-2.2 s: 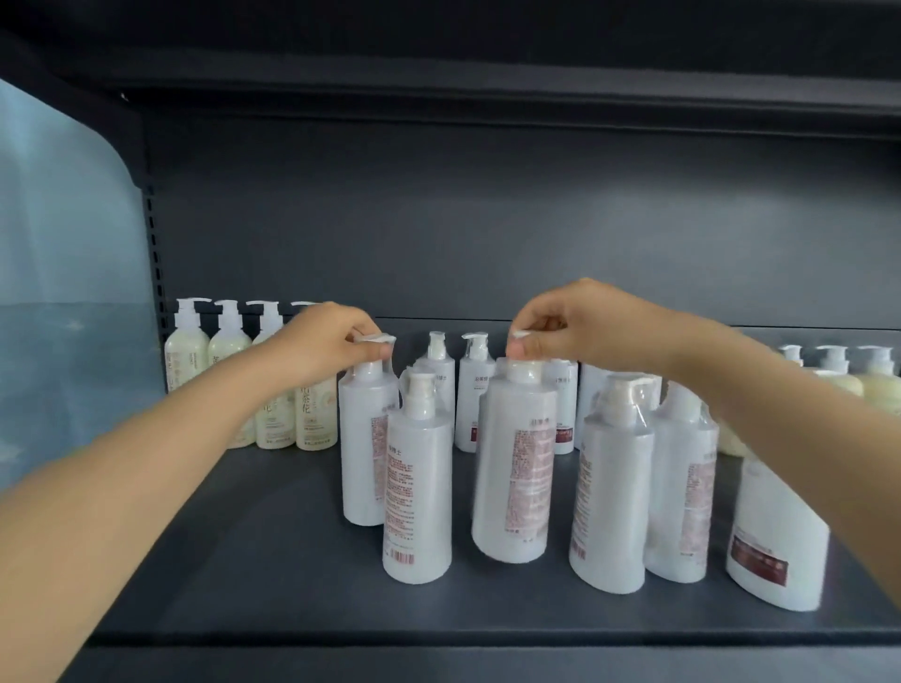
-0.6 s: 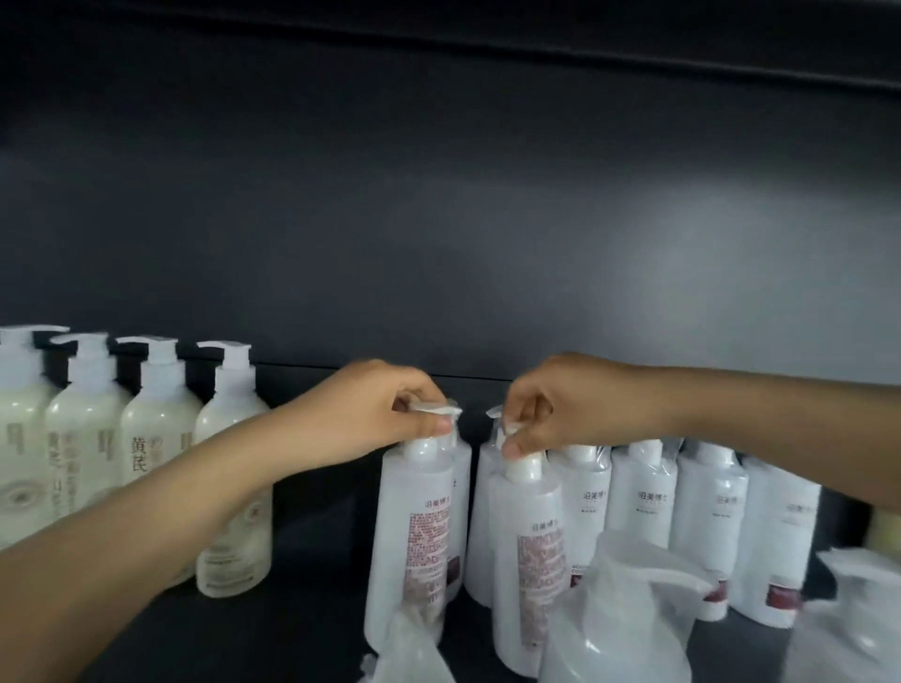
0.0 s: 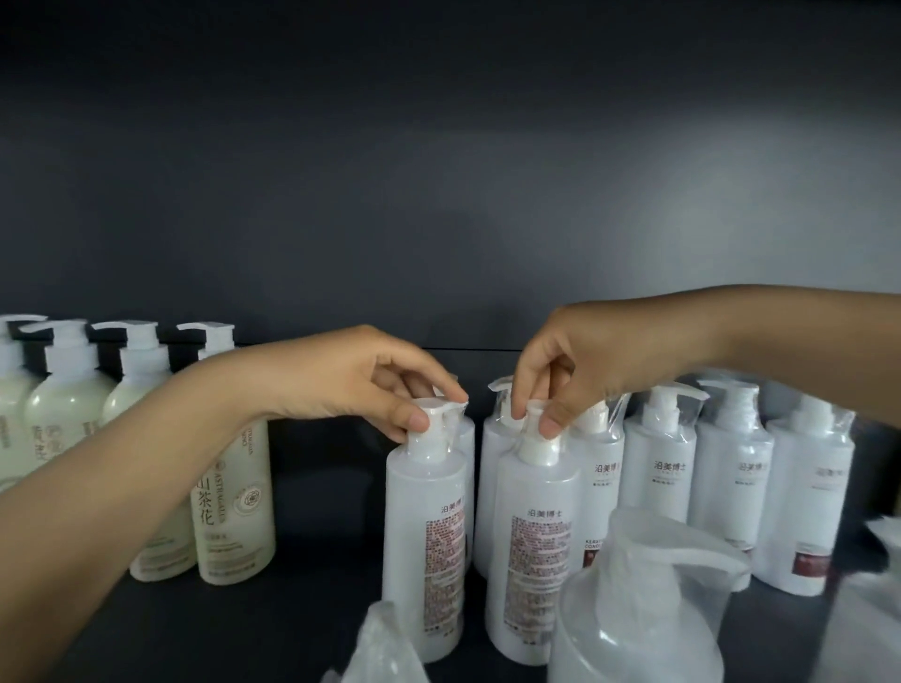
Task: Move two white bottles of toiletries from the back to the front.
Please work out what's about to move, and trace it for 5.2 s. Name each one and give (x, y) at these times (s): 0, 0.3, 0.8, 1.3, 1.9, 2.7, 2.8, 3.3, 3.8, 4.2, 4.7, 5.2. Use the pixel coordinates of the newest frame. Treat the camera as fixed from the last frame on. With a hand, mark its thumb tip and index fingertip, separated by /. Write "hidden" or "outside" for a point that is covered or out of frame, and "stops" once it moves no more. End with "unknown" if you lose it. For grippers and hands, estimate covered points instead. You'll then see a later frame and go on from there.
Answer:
white pump bottle with red label: (534, 546) (526, 545) (527, 545) (528, 545) (528, 541) (526, 537) (527, 537) (489, 545) stops
white pump bottle with red label: (638, 620) (638, 620) (638, 620) (638, 620) (638, 620) (638, 620) (638, 620) (638, 620) (638, 620) (638, 620) (604, 631) (644, 378)
white pump bottle with red label: outside outside outside outside outside outside outside outside outside outside outside (690, 595)
left hand: (437, 436)/(474, 405) (458, 436)/(477, 405) (447, 432)/(471, 410) (455, 432)/(441, 408) (455, 437)/(457, 407) (452, 433)/(450, 413) (453, 435)/(448, 412) (453, 371)/(437, 338) (635, 379)/(538, 369) (742, 592)/(598, 553) (716, 575)/(607, 536) (809, 326)/(689, 320)
right hand: (528, 440)/(511, 423) (506, 435)/(520, 420) (577, 457)/(511, 422) (486, 438)/(538, 413) (506, 446)/(512, 427) (504, 444)/(506, 427) (506, 445)/(507, 428) (568, 402)/(554, 352) outside/(832, 343) unknown

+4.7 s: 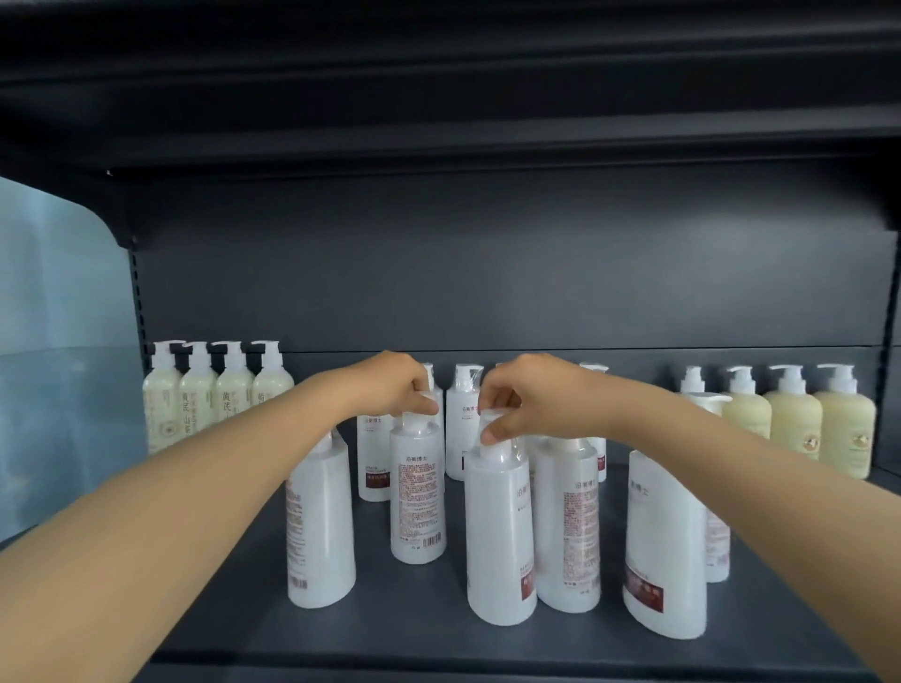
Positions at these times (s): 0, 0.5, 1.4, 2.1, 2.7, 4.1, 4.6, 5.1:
white pump bottle with red label: (500, 528) (505, 366) (535, 426) (520, 465) (514, 460) (511, 447) (507, 442) (517, 428)
white pump bottle with red label: (417, 489) (417, 407) (465, 428) (461, 441) (458, 439) (465, 442) (464, 443) (471, 448)
left hand: (439, 408)/(415, 405) (441, 324)/(422, 324) (482, 370)/(471, 364) (493, 376)/(477, 384) (463, 385)/(482, 387) (473, 395)/(482, 385) (476, 391)/(481, 379) (528, 338)/(517, 340)
right hand: (474, 436)/(481, 412) (469, 249)/(473, 254) (508, 360)/(506, 358) (497, 390)/(486, 382) (492, 388)/(487, 381) (492, 395)/(499, 378) (505, 399)/(499, 385) (572, 352)/(569, 337)

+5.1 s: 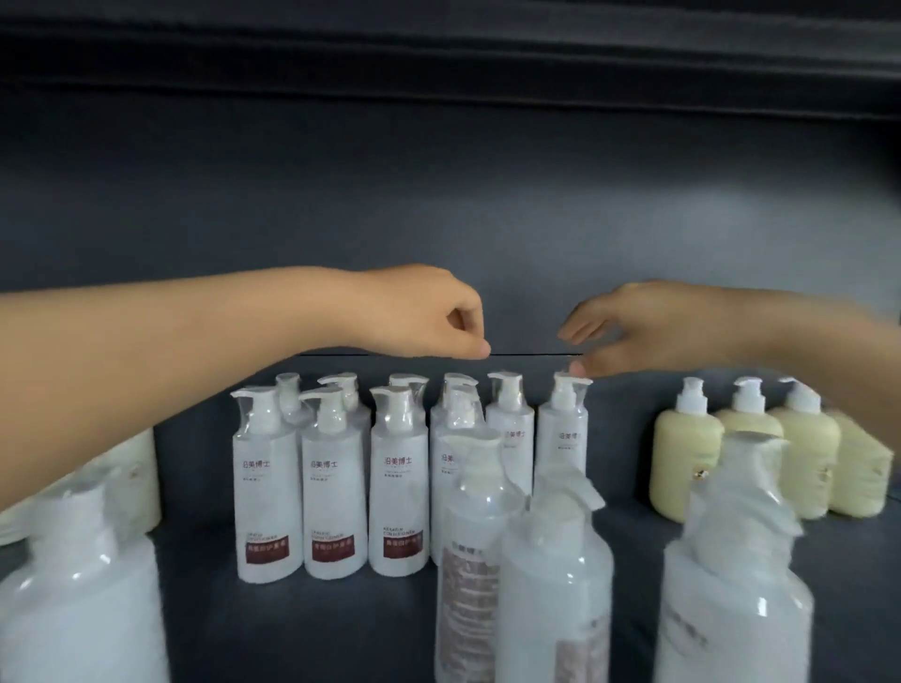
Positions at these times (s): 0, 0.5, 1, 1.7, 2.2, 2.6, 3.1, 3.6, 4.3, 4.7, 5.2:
white pump bottle with red label: (472, 570) (472, 570) (475, 577) (532, 476) (538, 486) (547, 483) (542, 480) (548, 474) (551, 474) (558, 474) (559, 474)
white pump bottle with red label: hidden (778, 600) (784, 600) (630, 480) (600, 482) stops
left hand: (494, 345)/(477, 346) (525, 437)/(508, 442) (512, 443)/(498, 448) (554, 394)/(530, 392) (552, 414)/(533, 398) (559, 424)/(513, 403) (554, 438)/(528, 404) (555, 406)/(509, 396) (548, 390)/(527, 395) (554, 399)/(538, 389) (549, 406)/(536, 397)
right hand: (559, 366)/(551, 342) (722, 465)/(696, 452) (720, 458)/(700, 441) (598, 387)/(603, 379) (563, 401)/(572, 389) (584, 444)/(577, 408) (589, 466)/(591, 418) (589, 466)/(587, 418) (584, 447)/(591, 418) (589, 453)/(580, 422) (582, 453)/(572, 428)

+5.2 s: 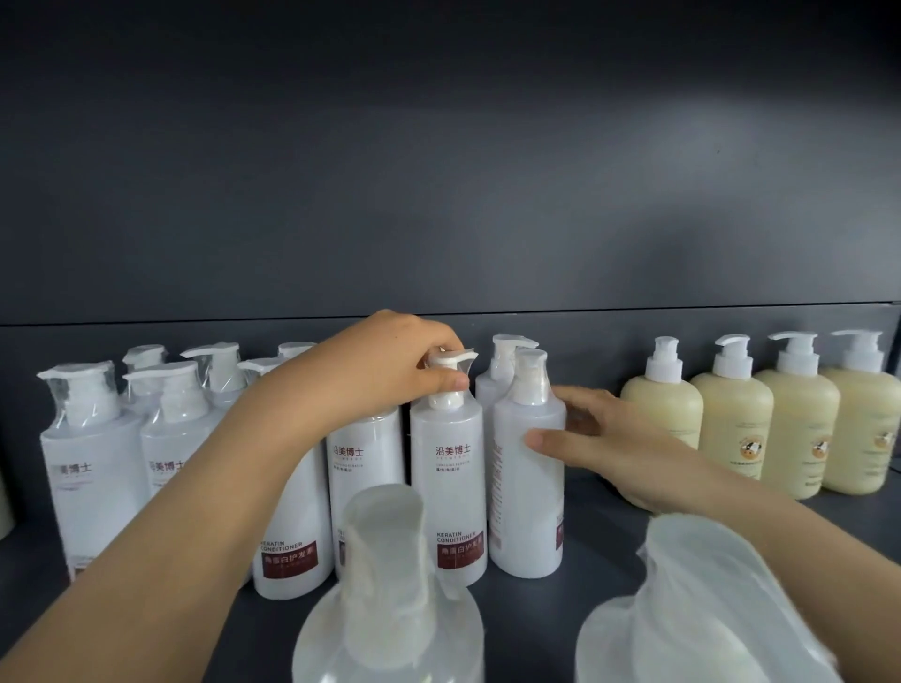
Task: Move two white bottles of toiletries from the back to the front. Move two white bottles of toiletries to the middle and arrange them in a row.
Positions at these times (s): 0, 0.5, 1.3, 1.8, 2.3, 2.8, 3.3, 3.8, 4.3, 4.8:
white pump bottle with red label: (387, 606) (387, 606) (387, 606) (387, 606) (387, 606) (387, 606) (387, 606) (387, 606) (387, 606) outside
white pump bottle with red label: (448, 482) (446, 478) (448, 477) (448, 476) (448, 477) (437, 465) stops
left hand: (473, 379)/(463, 367) (465, 411)/(446, 380) (465, 444)/(445, 368) (466, 442)/(435, 371) (462, 439)/(442, 361) (446, 351)/(421, 335) (95, 198)/(86, 189) unknown
right hand: (513, 438)/(507, 406) (498, 429)/(523, 409) (505, 474)/(527, 413) (508, 460)/(526, 412) (523, 471)/(524, 432) (553, 440)/(560, 397) (461, 268)/(498, 179) unknown

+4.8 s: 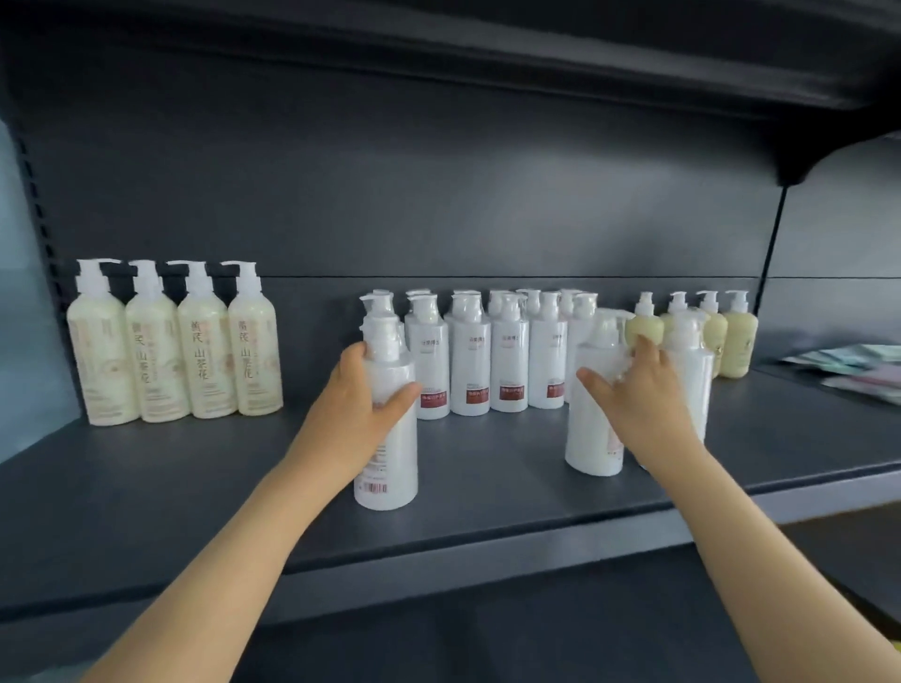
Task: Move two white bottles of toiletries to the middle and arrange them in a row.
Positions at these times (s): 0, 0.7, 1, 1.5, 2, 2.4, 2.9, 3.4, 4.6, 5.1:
white pump bottle with red label: (386, 425) (366, 377) (373, 367) (381, 384) (385, 386) (382, 385) (379, 389) (383, 389) (380, 383) (387, 382)
white pump bottle with red label: (597, 401) (508, 386) (445, 371) (436, 386) (434, 384) (431, 385) (432, 388) (435, 384) (430, 384) (436, 379)
left hand: (419, 377)/(380, 337) (391, 336)/(355, 305) (396, 337)/(382, 321) (384, 404)/(377, 372) (397, 405)/(382, 373) (383, 398)/(363, 370) (367, 389)/(371, 373) (386, 388)/(380, 367) (381, 392)/(371, 363) (387, 399)/(373, 363)
right hand: (578, 368)/(630, 336) (494, 351)/(503, 352) (431, 339)/(438, 343) (433, 387)/(431, 369) (417, 388)/(426, 373) (422, 384)/(442, 364) (435, 386)/(438, 363) (425, 380)/(435, 352) (421, 390)/(432, 367) (433, 387)/(443, 360)

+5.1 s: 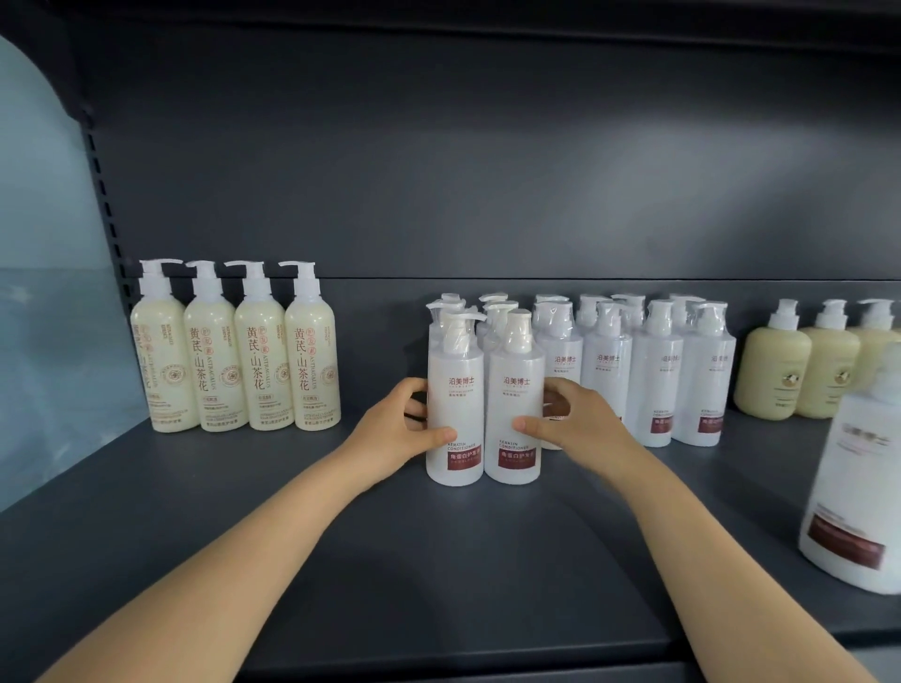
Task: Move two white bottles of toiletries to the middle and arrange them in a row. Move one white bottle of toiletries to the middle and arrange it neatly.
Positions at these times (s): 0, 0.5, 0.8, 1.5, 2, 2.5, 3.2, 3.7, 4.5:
white pump bottle with red label: (514, 408) (515, 408) (515, 407) (542, 407) stops
white pump bottle with red label: (856, 486) (856, 486) (856, 486) (856, 486) (856, 486) (848, 482) (716, 432) (601, 396) (566, 407)
left hand: (456, 432)/(440, 385) (454, 432)/(440, 384) (456, 432)/(442, 398) (639, 493)/(589, 452) outside/(883, 531) (807, 484)/(753, 449) (745, 420)/(705, 382) (630, 374)/(607, 337) (576, 364)/(566, 346)
right hand: (511, 420)/(522, 384) (515, 423)/(522, 386) (516, 425)/(523, 397) (872, 523)/(825, 432) outside (884, 446)/(864, 410) (756, 400)/(726, 357) (616, 360)/(602, 338) (576, 405)/(572, 341)

